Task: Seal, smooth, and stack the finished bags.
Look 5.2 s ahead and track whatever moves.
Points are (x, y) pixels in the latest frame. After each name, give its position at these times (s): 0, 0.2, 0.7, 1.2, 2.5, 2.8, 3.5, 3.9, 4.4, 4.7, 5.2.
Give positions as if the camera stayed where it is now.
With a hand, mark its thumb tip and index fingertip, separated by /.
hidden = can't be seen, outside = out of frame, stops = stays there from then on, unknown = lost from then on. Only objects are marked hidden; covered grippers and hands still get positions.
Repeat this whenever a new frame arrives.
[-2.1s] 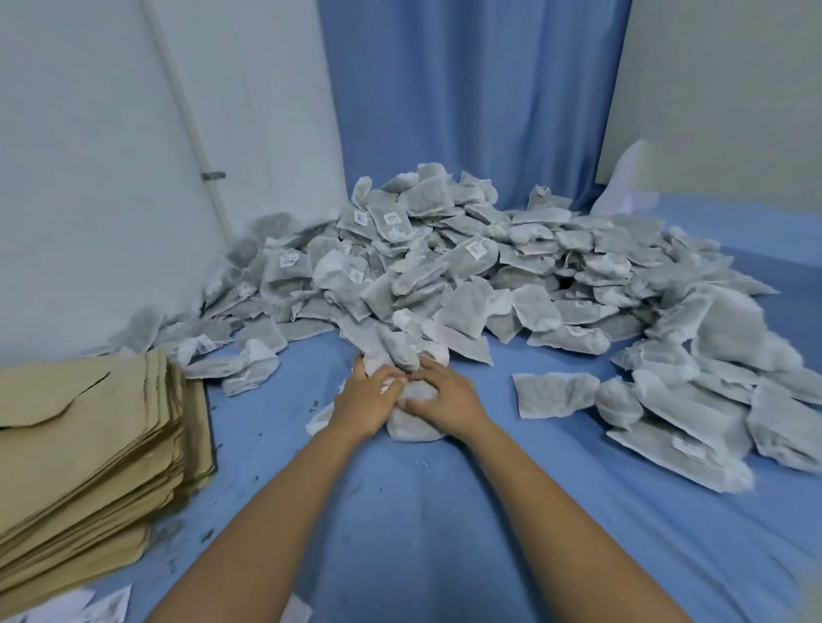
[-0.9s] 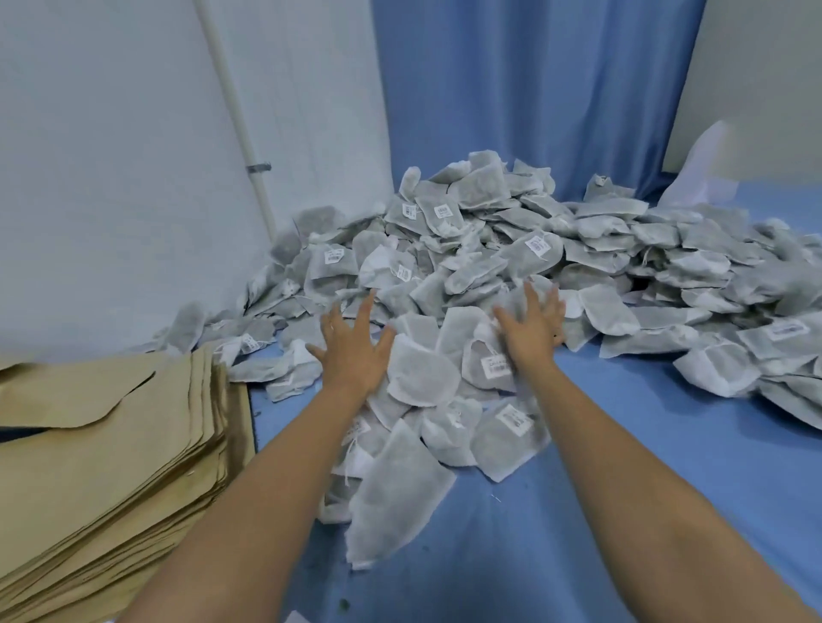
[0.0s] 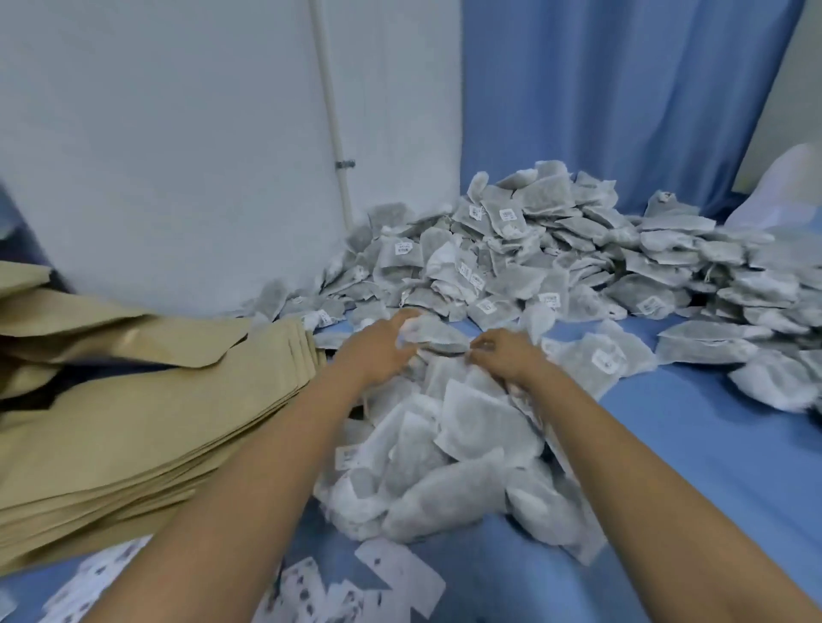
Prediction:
kraft paper pouch: (154, 417) (144, 426) (111, 457) (48, 546) outside outside outside outside outside outside (26, 590)
small heap of white herbal sachets: (450, 443) (357, 598) hidden hidden hidden hidden hidden hidden hidden hidden hidden
handful of white herbal sachets: hidden hidden hidden hidden hidden (336, 494) (364, 452) (367, 443) (346, 417) (263, 437) hidden
left hand: (415, 343)/(416, 316) (296, 387)/(268, 372) (198, 482)/(210, 475) (226, 536)/(226, 516) (146, 526)/(178, 459) (6, 461)/(34, 489) (55, 480)/(90, 474) (86, 486)/(121, 483) (138, 482)/(161, 495) (152, 473)/(141, 523) (198, 502)/(231, 437)
right hand: (466, 353)/(465, 352) (365, 400)/(380, 375) (326, 419)/(336, 415) (212, 525)/(211, 524) unknown

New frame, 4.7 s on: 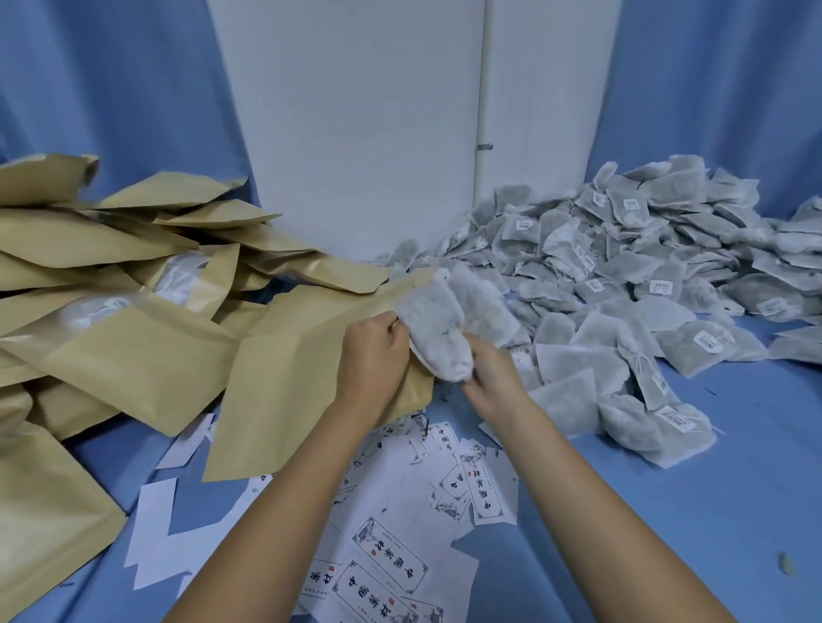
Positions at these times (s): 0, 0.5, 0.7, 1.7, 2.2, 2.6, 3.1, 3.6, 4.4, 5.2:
kraft paper pouch: (302, 385) (337, 363) (290, 374) (298, 373) (304, 364) (287, 355) (287, 362) (248, 397) (242, 390) (254, 393)
handful of white herbal sachets: hidden (510, 371) (510, 371) (497, 319) hidden hidden hidden hidden hidden hidden
white herbal sachet: hidden hidden hidden hidden (501, 358) (486, 337) (410, 328) hidden hidden hidden
left hand: (388, 326)/(386, 348) (419, 343)/(433, 315) (369, 318)/(374, 294) (382, 316)/(387, 292) (379, 312)/(390, 285) (372, 299)/(379, 283) (390, 308)/(394, 295) (359, 304)/(365, 291) (330, 284)/(335, 275) (340, 287)/(346, 278)
right hand: (454, 339)/(446, 331) (346, 343)/(362, 315) (430, 321)/(420, 310) (496, 319)/(492, 309) (384, 326)/(376, 325) (497, 349)/(490, 338) (411, 335)/(402, 331) (361, 343)/(354, 347) (411, 399)/(404, 411) (353, 324)/(335, 324)

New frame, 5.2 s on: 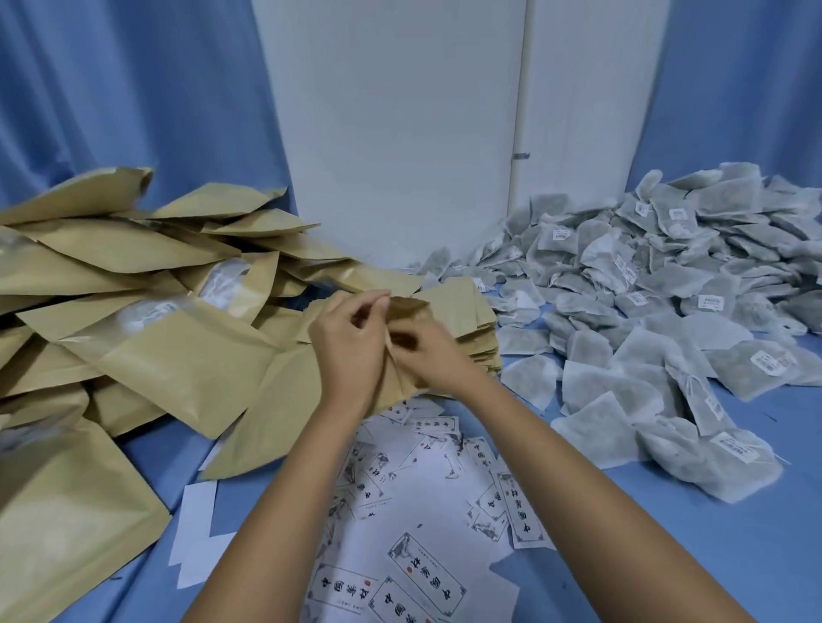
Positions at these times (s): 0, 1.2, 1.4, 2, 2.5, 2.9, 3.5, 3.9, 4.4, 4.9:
kraft paper pouch: (295, 401) (422, 337) (420, 339) (417, 340) (410, 343) (410, 343) (415, 345) (417, 342) (418, 342) (428, 345)
left hand: (382, 298)/(387, 289) (395, 400)/(390, 394) (390, 397)/(383, 388) (387, 394)/(381, 385) (378, 399)/(372, 389) (382, 398)/(376, 388) (392, 398)/(386, 386) (398, 399)/(390, 385) (405, 404)/(398, 389) (389, 385)/(406, 393)
right hand: (392, 335)/(375, 335) (488, 367)/(488, 371) (483, 366)/(488, 374) (480, 378)/(488, 384) (480, 376)/(487, 394) (471, 377)/(487, 400) (455, 381)/(467, 397) (445, 388)/(462, 412) (435, 393)/(450, 416) (421, 400)/(436, 421)

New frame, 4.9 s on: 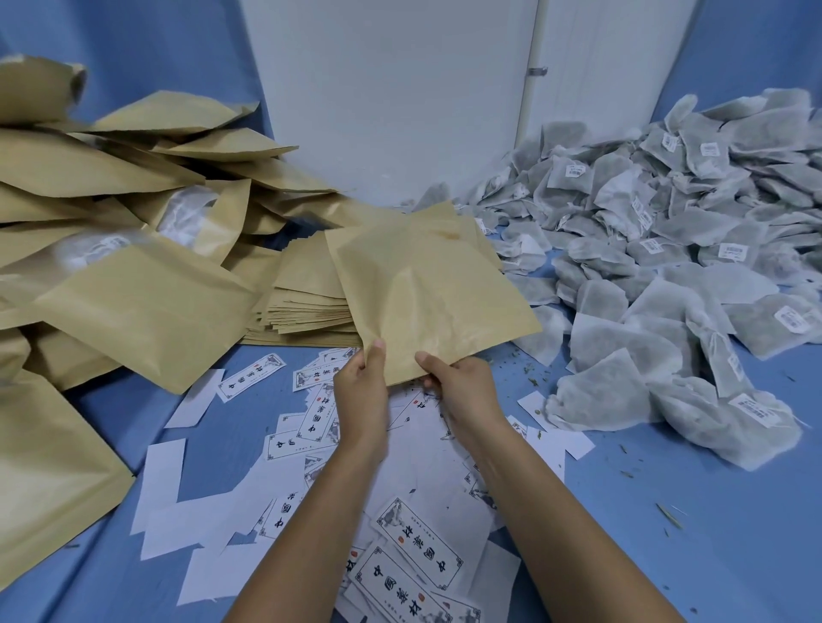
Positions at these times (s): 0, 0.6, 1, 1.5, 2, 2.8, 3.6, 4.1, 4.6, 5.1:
kraft paper pouch: (424, 293) (433, 290) (442, 287) (429, 308) (317, 247) (140, 92) stops
kraft paper pouch: (308, 267) (308, 267) (308, 267) (308, 267) (308, 267) (308, 267) (387, 320) (371, 334) (358, 360) (374, 329)
left hand: (380, 338)/(399, 346) (395, 346)/(411, 363) (397, 342)/(415, 355) (380, 331)/(384, 332) (235, 274)/(241, 268) (226, 216)/(226, 215) (412, 401)/(411, 384) (492, 313)/(473, 301) (456, 341)/(453, 361) (430, 341)/(434, 365)
right hand: (416, 354)/(433, 378) (393, 372)/(391, 371) (392, 375)/(393, 355) (486, 325)/(484, 312) (363, 277)/(367, 274) (246, 251)/(248, 244) (487, 328)/(481, 326) (465, 349)/(449, 330) (468, 344)/(457, 347) (505, 341)/(493, 346)

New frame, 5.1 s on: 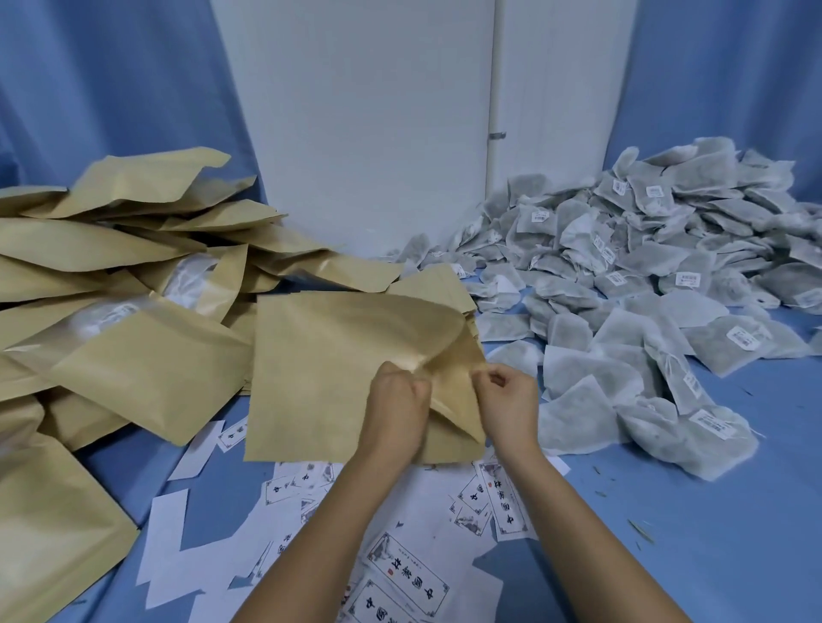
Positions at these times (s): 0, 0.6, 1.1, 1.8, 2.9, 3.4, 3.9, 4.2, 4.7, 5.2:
kraft paper pouch: (353, 372) (366, 357) (364, 403) (463, 422) (464, 414) (443, 410) (411, 419) (334, 402) (336, 419) (377, 429)
handful of white herbal sachets: (578, 417) (578, 417) (578, 417) (623, 340) hidden hidden hidden hidden hidden hidden
handful of white herbal sachets: hidden hidden hidden hidden (599, 350) (544, 315) hidden hidden hidden hidden
left hand: (410, 380)/(414, 402) (468, 388)/(455, 401) (483, 358)/(457, 376) (534, 360)/(506, 382) (513, 306)/(488, 339) (490, 297)/(471, 333) (513, 301)/(487, 342) (377, 285)/(353, 318) (391, 311)/(365, 341) (451, 312)/(429, 351)
right hand: (478, 376)/(467, 381) (415, 348)/(454, 357) (444, 372)/(431, 362) (608, 321)/(599, 316) (552, 369)/(588, 336) (568, 300)/(556, 293) (455, 338)/(450, 344) (455, 315)/(445, 313) (440, 374)/(439, 380) (418, 343)/(407, 377)

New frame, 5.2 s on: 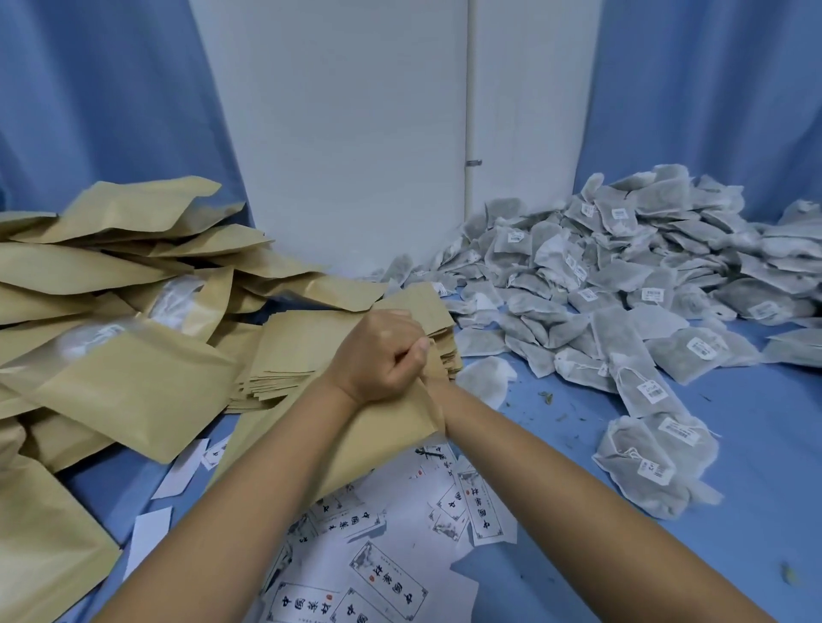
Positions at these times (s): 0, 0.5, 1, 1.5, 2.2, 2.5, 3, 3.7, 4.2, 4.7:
kraft paper pouch: (353, 434) (358, 412) (349, 376) (411, 335) (402, 339) (406, 337) (407, 337) (409, 340) (409, 340) (401, 341)
left hand: (424, 327)/(405, 363) (439, 322)/(419, 352) (446, 389)/(434, 393) (374, 383)/(376, 385) (372, 388)/(372, 387) (379, 389)/(378, 389) (383, 394)/(384, 393) (400, 397)/(404, 397) (386, 402)/(391, 402) (373, 395)/(369, 390)
right hand: (396, 357)/(385, 389) (423, 310)/(390, 340) (411, 324)/(410, 327) (459, 368)/(460, 360) (455, 367)/(456, 368) (444, 371)/(454, 376) (438, 378)/(442, 380) (417, 389)/(420, 404) (430, 380)/(433, 378) (433, 379)/(436, 372)

